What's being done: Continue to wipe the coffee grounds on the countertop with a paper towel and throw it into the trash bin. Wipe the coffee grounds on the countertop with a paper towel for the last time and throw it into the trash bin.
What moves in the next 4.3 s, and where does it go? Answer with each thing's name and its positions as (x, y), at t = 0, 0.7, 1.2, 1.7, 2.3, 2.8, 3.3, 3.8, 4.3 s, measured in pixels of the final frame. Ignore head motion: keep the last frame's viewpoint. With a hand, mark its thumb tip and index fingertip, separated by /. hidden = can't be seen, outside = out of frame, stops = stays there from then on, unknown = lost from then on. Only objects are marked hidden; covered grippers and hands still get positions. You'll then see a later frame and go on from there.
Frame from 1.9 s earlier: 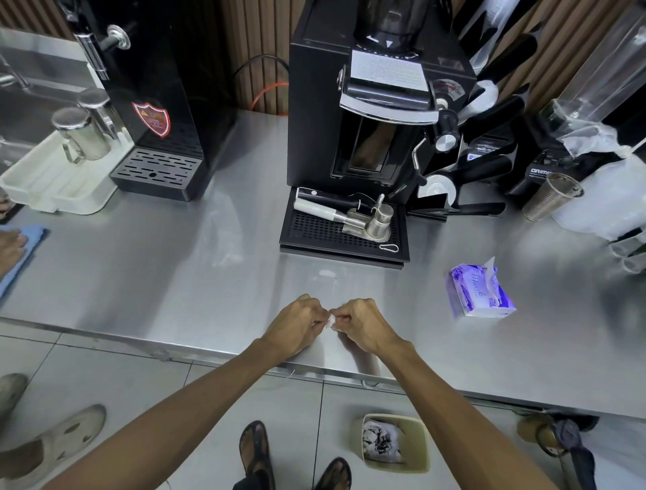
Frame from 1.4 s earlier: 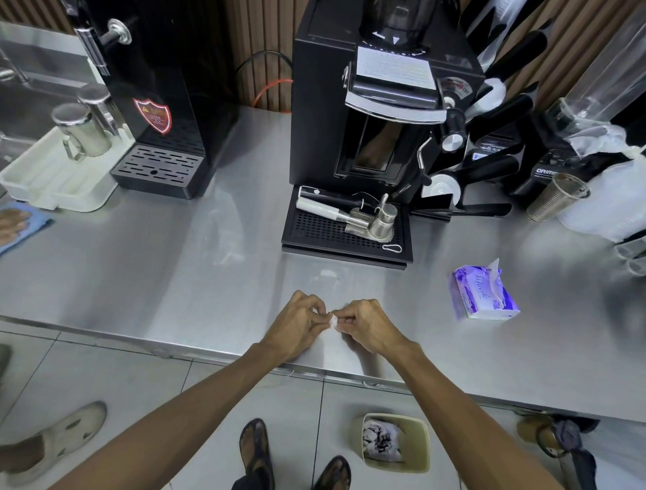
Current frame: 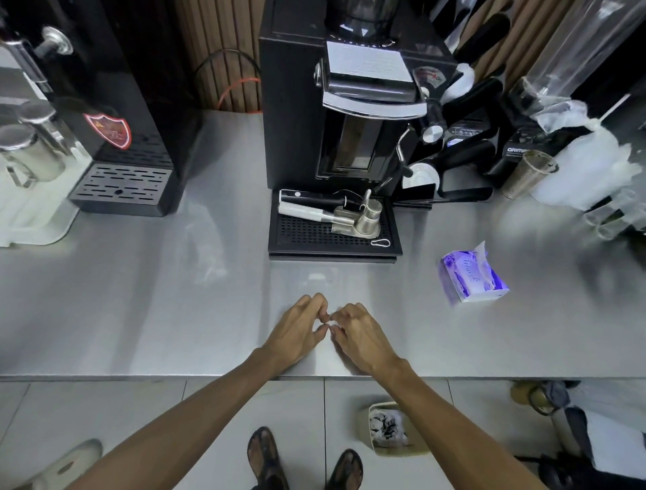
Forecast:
white paper towel: (331, 323) (433, 359) (507, 432) (428, 432) hidden hidden hidden hidden hidden
white paper towel: (481, 261) (481, 261) (481, 261) (481, 261) (481, 261) (481, 261) (481, 261) (490, 254) (522, 243)
left hand: (325, 324)/(323, 317) (428, 362)/(423, 353) (504, 433)/(505, 423) (422, 422)/(422, 426) (441, 425)/(439, 425) (547, 401)/(539, 402) (497, 301)/(480, 270) (482, 300)/(470, 260) (489, 306)/(464, 245)
right hand: (335, 322)/(332, 315) (438, 360)/(431, 355) (509, 433)/(501, 424) (432, 437)/(426, 427) (463, 445)/(459, 446) (554, 400)/(545, 399) (492, 276)/(500, 276) (499, 251)/(495, 257) (552, 224)/(545, 232)

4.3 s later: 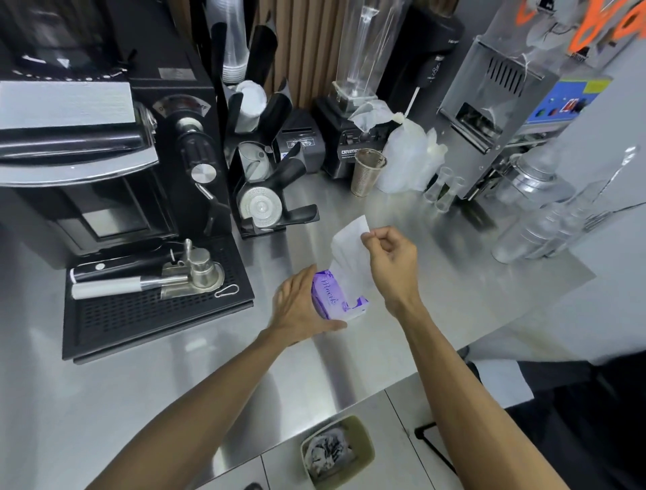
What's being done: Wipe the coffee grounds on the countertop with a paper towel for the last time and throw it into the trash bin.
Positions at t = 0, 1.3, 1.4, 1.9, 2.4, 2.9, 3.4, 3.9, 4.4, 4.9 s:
white paper towel: (351, 258) (226, 368) (218, 370) (182, 363) (187, 391) (172, 346) (183, 381) (191, 402) (190, 403) (183, 411)
left hand: (348, 326)/(315, 265) (171, 381)/(187, 379) (180, 385)/(177, 378) (133, 394)/(149, 381) (152, 420)/(164, 406) (146, 366)/(159, 354) (154, 414)/(167, 400) (161, 427)/(172, 423) (173, 433)/(182, 413) (187, 425)/(175, 416)
right hand: (367, 234)/(364, 243) (262, 355)/(258, 343) (257, 357)/(252, 340) (206, 367)/(202, 359) (213, 389)/(199, 389) (195, 345)/(187, 344) (205, 378)/(192, 380) (212, 402)/(204, 406) (204, 412)/(199, 409) (190, 409)/(191, 408)

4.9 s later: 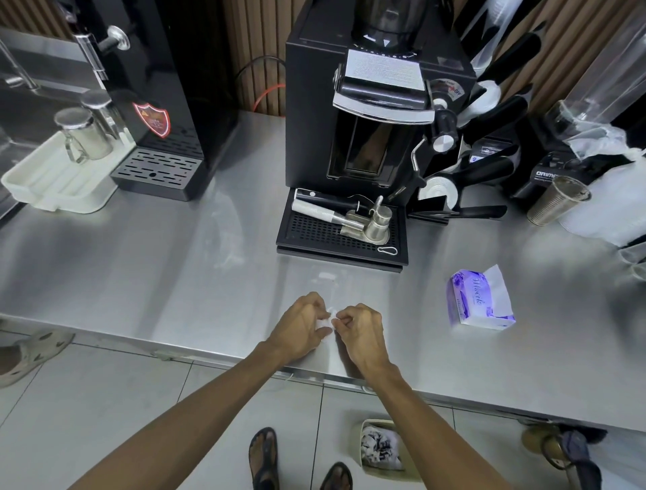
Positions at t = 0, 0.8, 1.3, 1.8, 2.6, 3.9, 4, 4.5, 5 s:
white paper towel: (328, 318) (333, 320) (332, 318) (332, 318) (332, 318) (383, 330) (401, 346) (482, 452) (427, 462)
left hand: (330, 328)/(325, 317) (336, 322)/(334, 312) (330, 321)/(332, 314) (328, 320)/(332, 312) (332, 320)/(336, 311) (382, 329)/(388, 326) (400, 344)/(404, 341) (475, 451)/(480, 439) (420, 457)/(422, 461)
right hand: (336, 319)/(336, 319) (332, 327)/(335, 307) (333, 320)/(332, 311) (335, 318)/(329, 314) (331, 321)/(336, 315) (385, 333)/(386, 331) (402, 349)/(404, 346) (486, 461)/(486, 451) (433, 468)/(431, 460)

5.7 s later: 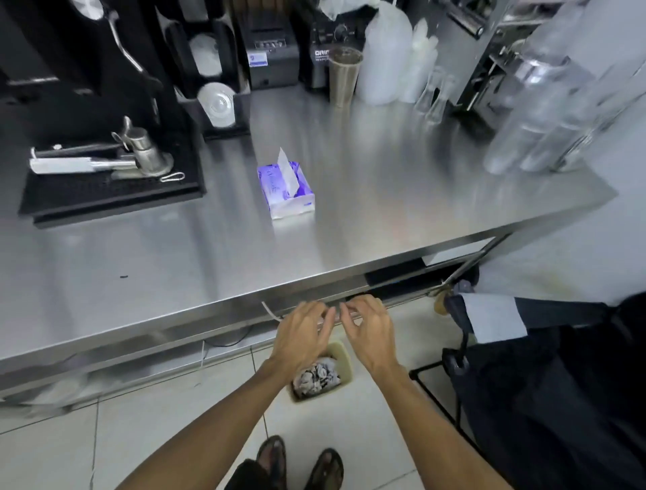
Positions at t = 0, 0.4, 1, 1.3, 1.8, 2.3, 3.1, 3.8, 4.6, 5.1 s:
white paper towel: (288, 173) (288, 173) (275, 166) (265, 114) (224, 139) (152, 249) (67, 231) (50, 262) (47, 286) (25, 303)
left hand: (331, 309)/(329, 319) (295, 227)/(277, 207) (278, 209)/(261, 166) (276, 211)/(263, 163) (186, 138)/(216, 146) (98, 258)/(100, 248) (22, 255)/(27, 240) (15, 289)/(24, 285) (16, 335)/(8, 313) (4, 361)/(12, 333)
right hand: (344, 307)/(347, 308) (307, 199)/(317, 197) (278, 141)/(280, 151) (272, 66)/(273, 83) (236, 98)/(242, 96) (184, 226)/(171, 225) (91, 221)/(75, 220) (80, 253)/(60, 251) (76, 267)/(64, 265) (48, 280)/(41, 285)

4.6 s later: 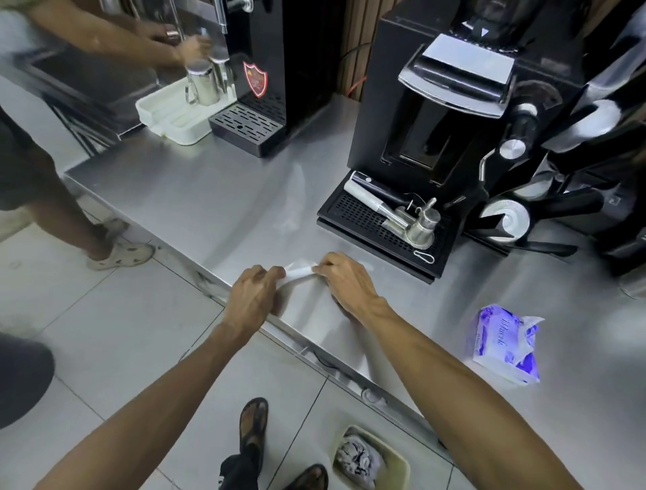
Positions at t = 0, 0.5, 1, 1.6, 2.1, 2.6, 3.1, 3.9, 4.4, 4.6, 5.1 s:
white paper towel: (298, 272) (278, 268) (270, 264) (340, 301) (375, 327) (378, 343) (376, 341) (376, 334) (375, 331) (375, 330) (384, 328)
left hand: (267, 294)/(275, 280) (248, 300)/(264, 287) (238, 296)/(253, 273) (312, 356)/(322, 331) (348, 365)/(357, 351) (357, 354)/(363, 346) (370, 352)/(370, 349) (376, 340)/(374, 319) (371, 332)/(368, 317) (370, 329)/(370, 321) (379, 322)/(383, 319)
right hand: (323, 277)/(318, 269) (302, 269)/(296, 268) (296, 273)/(286, 268) (362, 307)/(351, 300) (395, 332)/(388, 325) (392, 348)/(384, 340) (393, 348)/(385, 348) (374, 346)/(381, 330) (376, 333)/(377, 329) (376, 335)/(377, 340) (388, 328)/(394, 327)

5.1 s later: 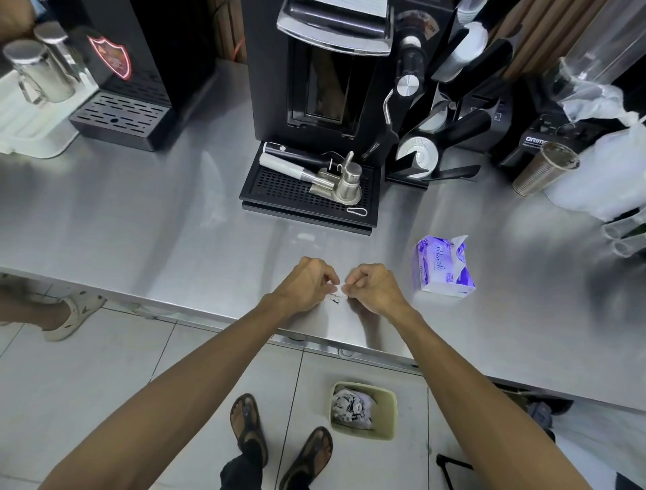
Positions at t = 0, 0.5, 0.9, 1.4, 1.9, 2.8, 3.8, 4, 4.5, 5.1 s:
white paper towel: (339, 290) (337, 298) (336, 304) (336, 305) (337, 301) (334, 304) (329, 306) (331, 305) (335, 303) (339, 305)
left hand: (334, 287)/(336, 282) (331, 295)/(333, 296) (329, 299)/(330, 303) (325, 304)/(328, 306) (328, 304)/(332, 304) (327, 314)/(331, 292) (336, 311)/(326, 296) (331, 307)/(326, 300) (329, 311)/(331, 309) (329, 312)/(331, 317)
right hand: (343, 289)/(349, 286) (345, 297)/(342, 304) (342, 306)/(339, 313) (348, 308)/(340, 309) (347, 307)/(338, 300) (336, 304)/(337, 302) (339, 305)/(333, 297) (339, 304)/(334, 296) (334, 310)/(330, 301) (338, 304)/(335, 307)

